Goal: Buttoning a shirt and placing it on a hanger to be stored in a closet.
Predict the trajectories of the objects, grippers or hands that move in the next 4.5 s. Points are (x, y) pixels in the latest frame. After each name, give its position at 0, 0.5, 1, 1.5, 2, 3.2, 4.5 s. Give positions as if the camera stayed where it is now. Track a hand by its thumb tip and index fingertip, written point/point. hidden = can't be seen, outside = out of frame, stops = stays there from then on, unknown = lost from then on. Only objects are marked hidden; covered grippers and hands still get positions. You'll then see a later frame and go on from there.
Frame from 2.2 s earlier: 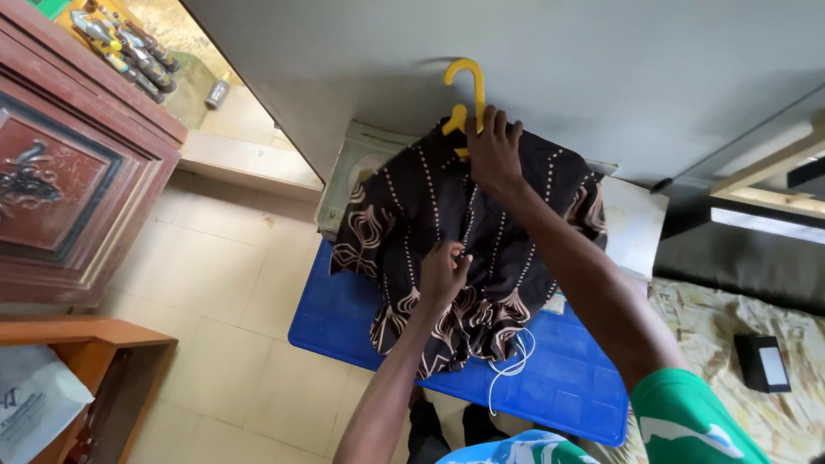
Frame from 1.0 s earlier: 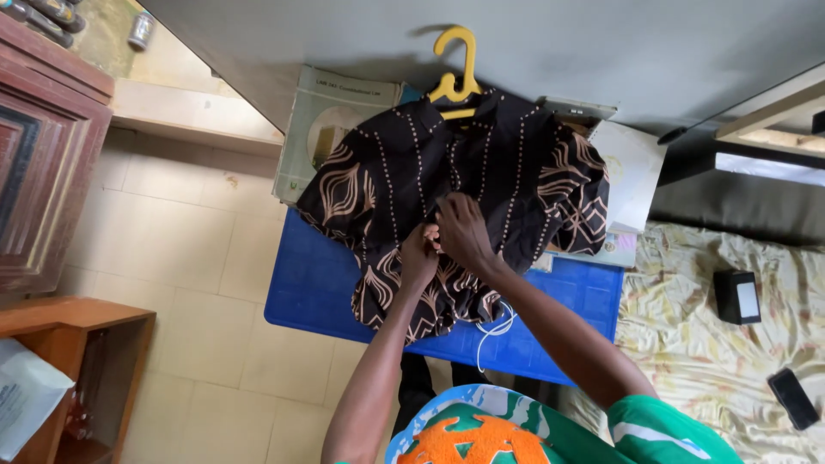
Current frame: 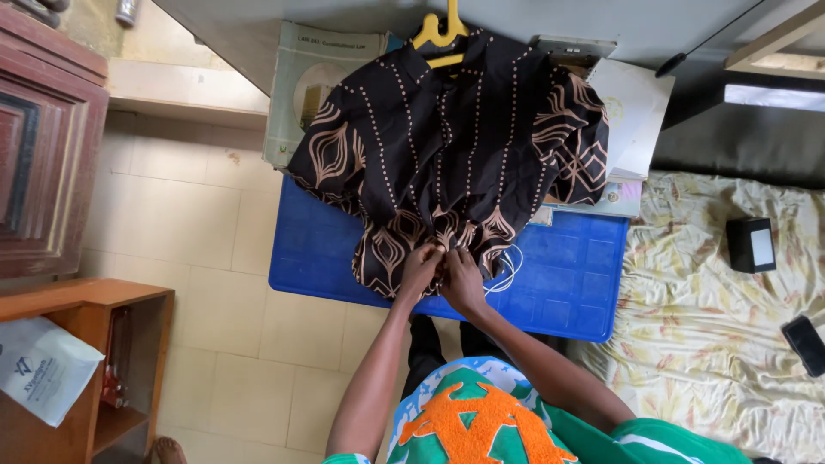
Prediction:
left hand: (439, 247)/(443, 248) (435, 211)/(436, 218) (436, 178)/(438, 178) (432, 161)/(419, 174) (423, 147)/(409, 156) (445, 200)/(439, 209) (437, 207)/(429, 211)
right hand: (443, 274)/(448, 259) (445, 267)/(445, 247) (444, 267)/(461, 247) (455, 277)/(466, 263) (448, 306)/(447, 291) (455, 266)/(461, 258) (449, 275)/(463, 264)

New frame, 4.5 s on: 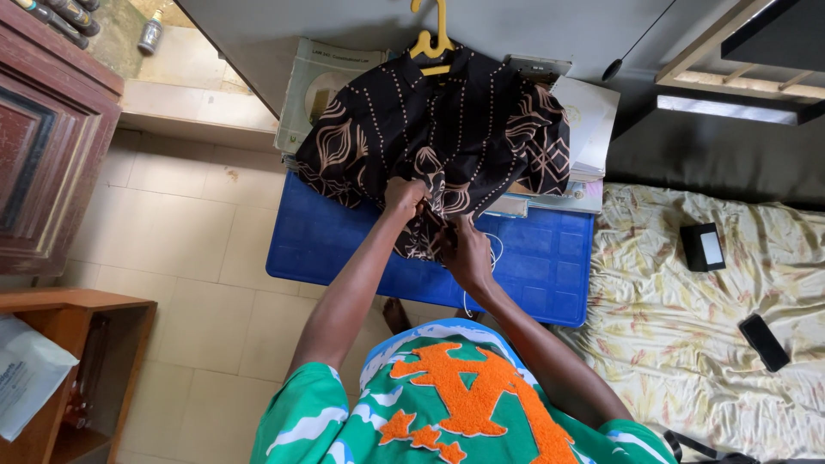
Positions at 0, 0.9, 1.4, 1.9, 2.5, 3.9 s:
right hand: (440, 233)/(452, 224) (446, 239)/(451, 230) (446, 241)/(451, 219) (441, 222)/(449, 213) (434, 241)/(430, 229) (442, 283)/(434, 269)

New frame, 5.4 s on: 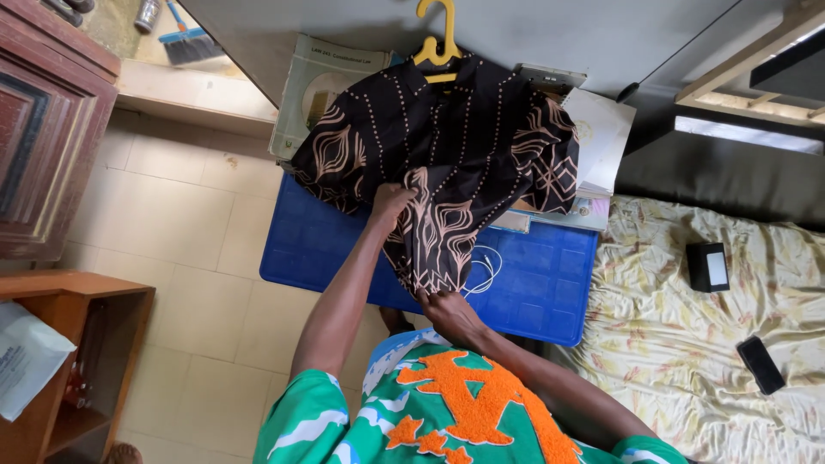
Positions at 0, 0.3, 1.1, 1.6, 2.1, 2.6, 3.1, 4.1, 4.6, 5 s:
left hand: (418, 190)/(411, 197) (410, 184)/(399, 199) (426, 226)/(429, 225) (430, 176)/(416, 169) (416, 169)/(406, 173) (437, 136)/(429, 151) (428, 135)/(422, 131) (432, 126)/(430, 127) (405, 122)/(404, 124) (361, 103)/(358, 79)
right hand: (435, 309)/(422, 288) (443, 303)/(429, 287) (432, 208)/(439, 207) (435, 236)/(444, 229) (452, 191)/(457, 192) (441, 112)/(441, 95) (441, 97)/(440, 82) (431, 94)/(433, 75) (447, 74)/(447, 58) (476, 73)/(476, 48)

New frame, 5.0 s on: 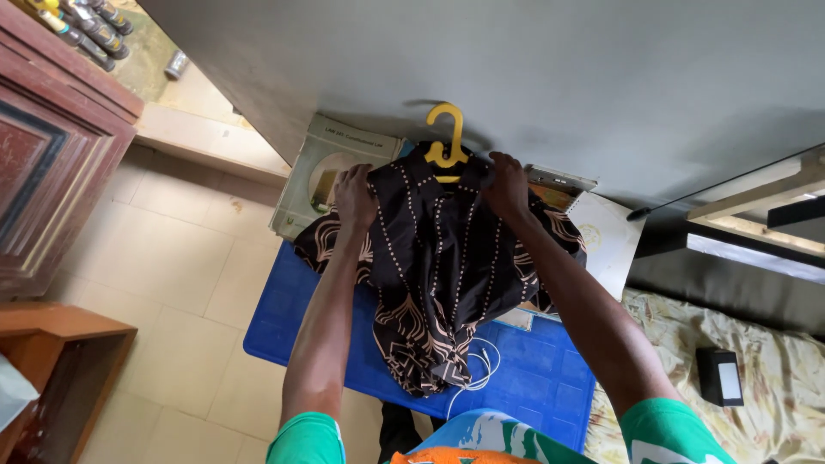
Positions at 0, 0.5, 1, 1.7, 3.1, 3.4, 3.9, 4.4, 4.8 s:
black patterned shirt: (438, 255) (435, 261) (440, 281) (407, 362) (264, 458) (263, 432) (366, 388) (422, 382) (475, 368)
yellow plastic hanger: (447, 155) (450, 157) (453, 169) (418, 219) (194, 315) (216, 276) (323, 233) (467, 219) (528, 218)
left hand: (370, 190)/(369, 168) (371, 192)/(374, 180) (337, 222)/(343, 201) (321, 251)/(309, 231) (37, 317)/(21, 300) (48, 314)/(31, 296) (106, 334)/(114, 286) (137, 351)/(191, 295) (199, 300)/(213, 275)
right hand: (488, 175)/(490, 152) (493, 181)/(495, 170) (523, 201)/(517, 183) (542, 265)/(532, 252) (490, 369)/(439, 348) (427, 316)/(417, 290) (556, 270)/(540, 254) (707, 255)/(693, 230) (744, 254)/(723, 233)

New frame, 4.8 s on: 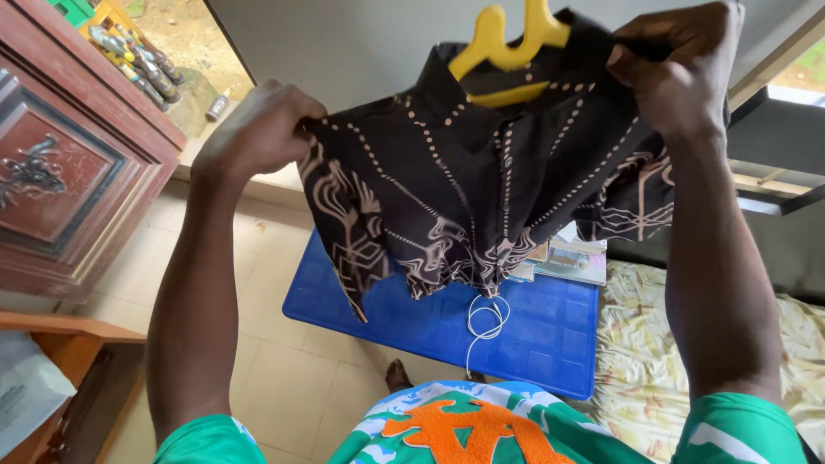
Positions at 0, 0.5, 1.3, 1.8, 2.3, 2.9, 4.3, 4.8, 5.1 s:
black patterned shirt: (490, 174) (489, 154) (463, 147) (446, 160) (451, 165) (434, 172) (420, 192) (414, 193) (400, 200)
yellow plastic hanger: (512, 50) (534, 17) (489, 9) (455, 28) (466, 29) (444, 41) (435, 83) (436, 96) (417, 103)
left hand: (312, 149)/(320, 135) (382, 97)/(375, 58) (325, 53)/(320, 39) (393, 76)/(365, 30) (388, 73)/(381, 40) (368, 80)/(364, 54) (358, 106)/(351, 86) (350, 118)/(336, 106) (333, 115)/(326, 101)
right hand: (626, 60)/(613, 49) (642, 34)/(664, 11) (619, 55)/(615, 35) (575, 61)/(580, 52) (518, 103)/(553, 65) (500, 102)/(549, 74) (510, 105)/(513, 31) (518, 109)/(540, 111) (488, 112)/(499, 87)

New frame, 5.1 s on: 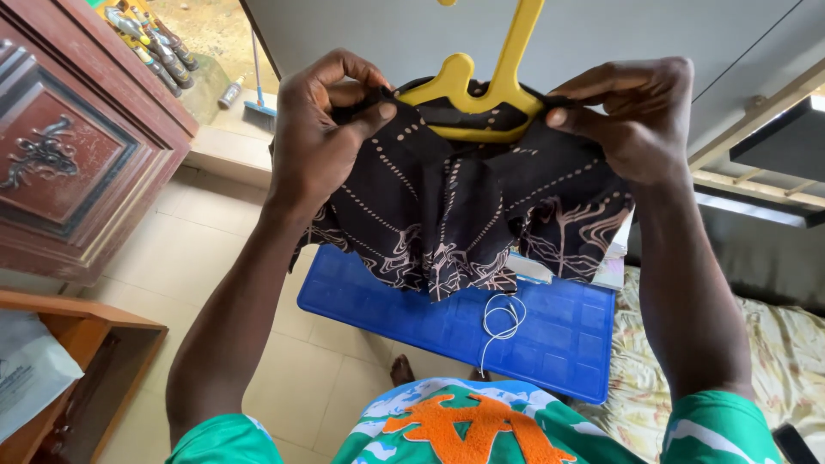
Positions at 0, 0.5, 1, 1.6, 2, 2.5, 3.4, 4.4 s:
black patterned shirt: (451, 196) (432, 179) (420, 165) (394, 215) (329, 295) outside outside outside
yellow plastic hanger: (477, 98) (444, 67) (430, 45) (396, 93) (273, 186) outside outside outside
left hand: (389, 106)/(386, 91) (359, 116)/(354, 66) (303, 82)/(326, 30) (348, 137)/(334, 76) (221, 254)/(206, 206) outside outside outside
right hand: (548, 110)/(561, 85) (530, 101)/(536, 83) (548, 81)/(546, 54) (480, 126)/(467, 37) (361, 199)/(328, 145) (157, 385)/(117, 367) outside outside

